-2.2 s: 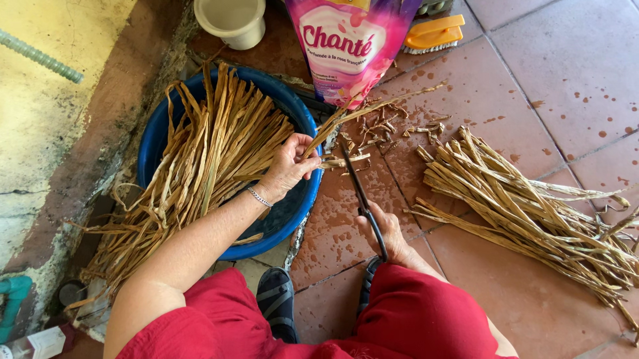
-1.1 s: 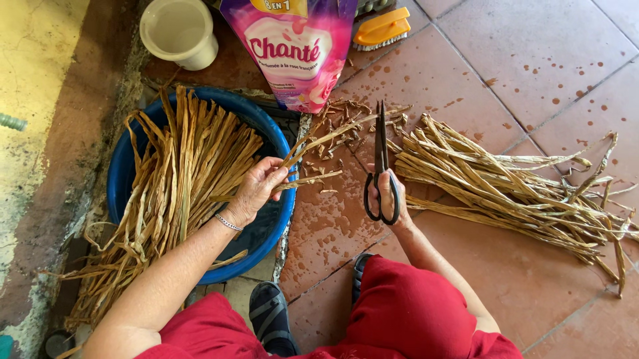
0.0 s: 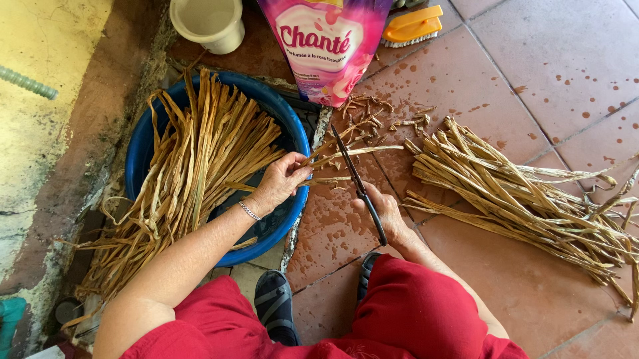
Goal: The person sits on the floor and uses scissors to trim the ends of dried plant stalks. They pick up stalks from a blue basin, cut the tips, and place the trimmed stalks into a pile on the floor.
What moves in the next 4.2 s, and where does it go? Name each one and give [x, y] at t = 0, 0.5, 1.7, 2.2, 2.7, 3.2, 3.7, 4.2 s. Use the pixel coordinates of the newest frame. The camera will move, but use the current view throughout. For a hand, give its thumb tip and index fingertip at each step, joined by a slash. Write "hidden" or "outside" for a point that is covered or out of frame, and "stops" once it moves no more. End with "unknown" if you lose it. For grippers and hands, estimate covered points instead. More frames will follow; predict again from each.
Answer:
black-handled scissors: [360, 189] [366, 196] [349, 194] [317, 209] [315, 206] [319, 174] stops
small bunch of dried stalks: [302, 167] [271, 142] [279, 161] [251, 134] [254, 129] [372, 174] [549, 217] hidden
left hand: [310, 170]/[310, 166] [285, 148]/[284, 150] [287, 168]/[290, 169] [260, 143]/[264, 143] [265, 138]/[270, 139] [319, 187]/[316, 150] [277, 170]/[275, 154] [232, 181]/[230, 173]
right hand: [355, 200]/[358, 183] [372, 214]/[355, 193] [352, 197]/[337, 192] [328, 221]/[324, 201] [320, 212]/[319, 189] [357, 180]/[354, 173] [565, 216]/[557, 217] [541, 221]/[539, 242]

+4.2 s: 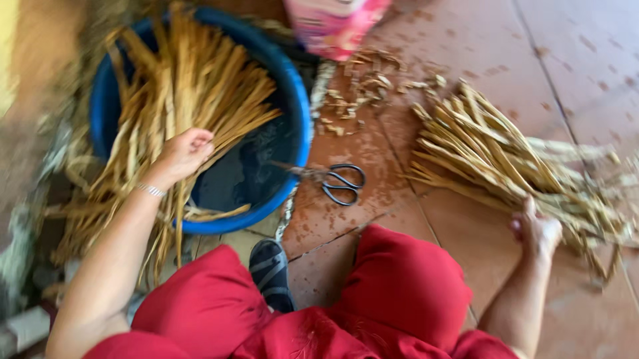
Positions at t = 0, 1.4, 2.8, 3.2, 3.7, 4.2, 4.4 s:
bunch of long dried stalks: hidden [160, 134] [244, 187] [240, 173] [227, 172] [260, 148] [265, 164]
left hand: [213, 146]/[211, 137] [160, 138]/[164, 147] [251, 176]/[252, 180] [236, 155]/[236, 154] [243, 140]/[255, 139] [260, 150]/[264, 164] [254, 168]/[255, 182]
right hand: [529, 196]/[523, 215] [334, 152]/[338, 129] [273, 145]/[274, 147] [257, 146]/[260, 145] [245, 132]/[242, 141] [295, 86]/[286, 95] [380, 52]/[369, 54]

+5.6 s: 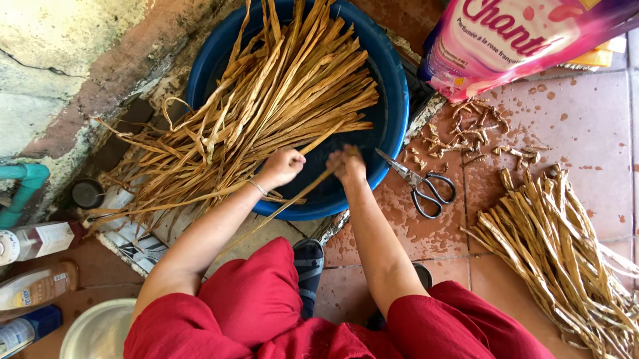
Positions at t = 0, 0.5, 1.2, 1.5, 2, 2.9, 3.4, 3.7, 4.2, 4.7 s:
bunch of long dried stalks: [298, 196] [316, 180] [321, 184] [346, 150] [351, 151] [288, 190] [297, 187] [301, 186] [310, 189] [348, 158]
left hand: [301, 167]/[302, 164] [315, 153]/[313, 143] [346, 141]/[342, 151] [343, 148]/[341, 160] [319, 167]/[314, 179] [283, 166]/[295, 151] [295, 166]/[294, 168] [306, 155]/[304, 149] [332, 144]/[334, 143] [336, 162]/[331, 164]
right hand: [343, 143]/[342, 137] [349, 123]/[348, 122] [366, 120]/[349, 125] [400, 104]/[386, 108] [492, 103]/[488, 102] [345, 142]/[342, 140] [347, 129]/[343, 131] [334, 126]/[334, 126] [347, 123]/[340, 118] [479, 102]/[460, 108]

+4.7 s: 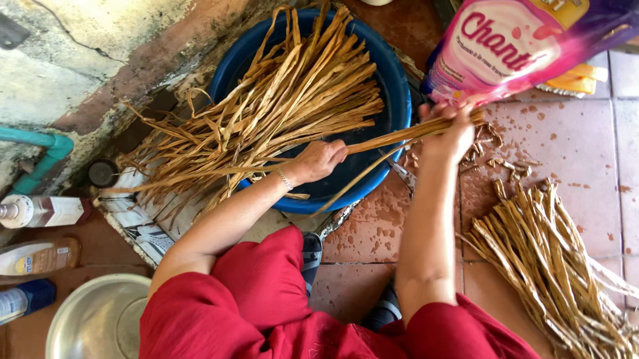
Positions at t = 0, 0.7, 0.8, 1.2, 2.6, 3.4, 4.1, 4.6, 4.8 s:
bunch of long dried stalks: [359, 148] [394, 124] [392, 124] [313, 182] [335, 166] [361, 132] [391, 130] [373, 121] [339, 150]
left hand: [349, 150]/[344, 153] [284, 156]/[280, 162] [269, 162]/[272, 160] [284, 118]/[293, 117] [345, 118]/[341, 122] [373, 122]/[367, 140] [330, 148]/[322, 162] [277, 162]/[273, 164] [258, 150]/[254, 154]
right hand: [475, 104]/[460, 107] [571, 95]/[561, 93] [549, 84]/[537, 83] [362, 124]/[354, 125] [358, 108]/[350, 103] [426, 85]/[414, 89] [535, 95]/[531, 98] [514, 62]/[500, 64] [418, 82]/[410, 84]

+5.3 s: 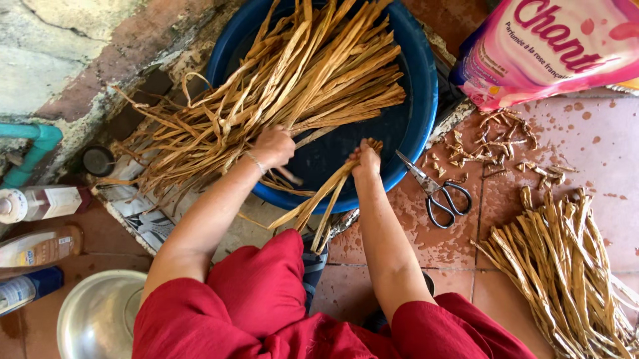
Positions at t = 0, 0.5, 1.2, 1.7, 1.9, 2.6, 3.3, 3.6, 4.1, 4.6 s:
bunch of long dried stalks: [321, 193] [324, 188] [324, 178] [336, 171] [340, 171] [356, 155] [411, 135] [431, 128] [415, 110] [449, 65]
left hand: [288, 154]/[288, 153] [314, 171]/[317, 157] [330, 155]/[329, 146] [352, 136]/[353, 134] [356, 128]/[356, 130] [378, 126]/[368, 136] [360, 153]/[352, 167] [324, 150]/[317, 162] [359, 173]/[346, 77] [346, 122]/[344, 125]
right hand: [363, 134]/[363, 140] [368, 136]/[364, 141] [365, 123]/[357, 115] [371, 114]/[364, 107] [375, 114]/[365, 105] [413, 96]/[403, 100] [559, 71]/[552, 75] outside [589, 14]/[557, 18] outside

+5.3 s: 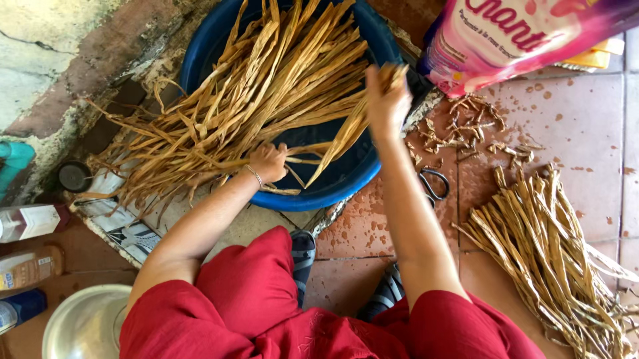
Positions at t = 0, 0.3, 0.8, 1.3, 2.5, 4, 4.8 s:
black-handled scissors: [427, 182] [427, 182] [427, 182] [427, 182] [427, 182] [427, 182] [418, 191]
bunch of long dried stalks: [349, 130] [325, 147] [322, 160] [329, 73] [176, 82] [367, 116] [355, 116]
left hand: [288, 171]/[282, 147] [288, 172]/[290, 160] [282, 178]/[287, 174] [328, 105]/[330, 112] outside/[34, 52] [380, 129]/[373, 130] [367, 118]/[361, 126]
right hand: [371, 66]/[380, 74] [344, 112]/[350, 114] [345, 121]/[352, 123] [352, 83]/[368, 49] [332, 120]/[326, 111] [415, 192]/[418, 172] [401, 193]/[417, 168]

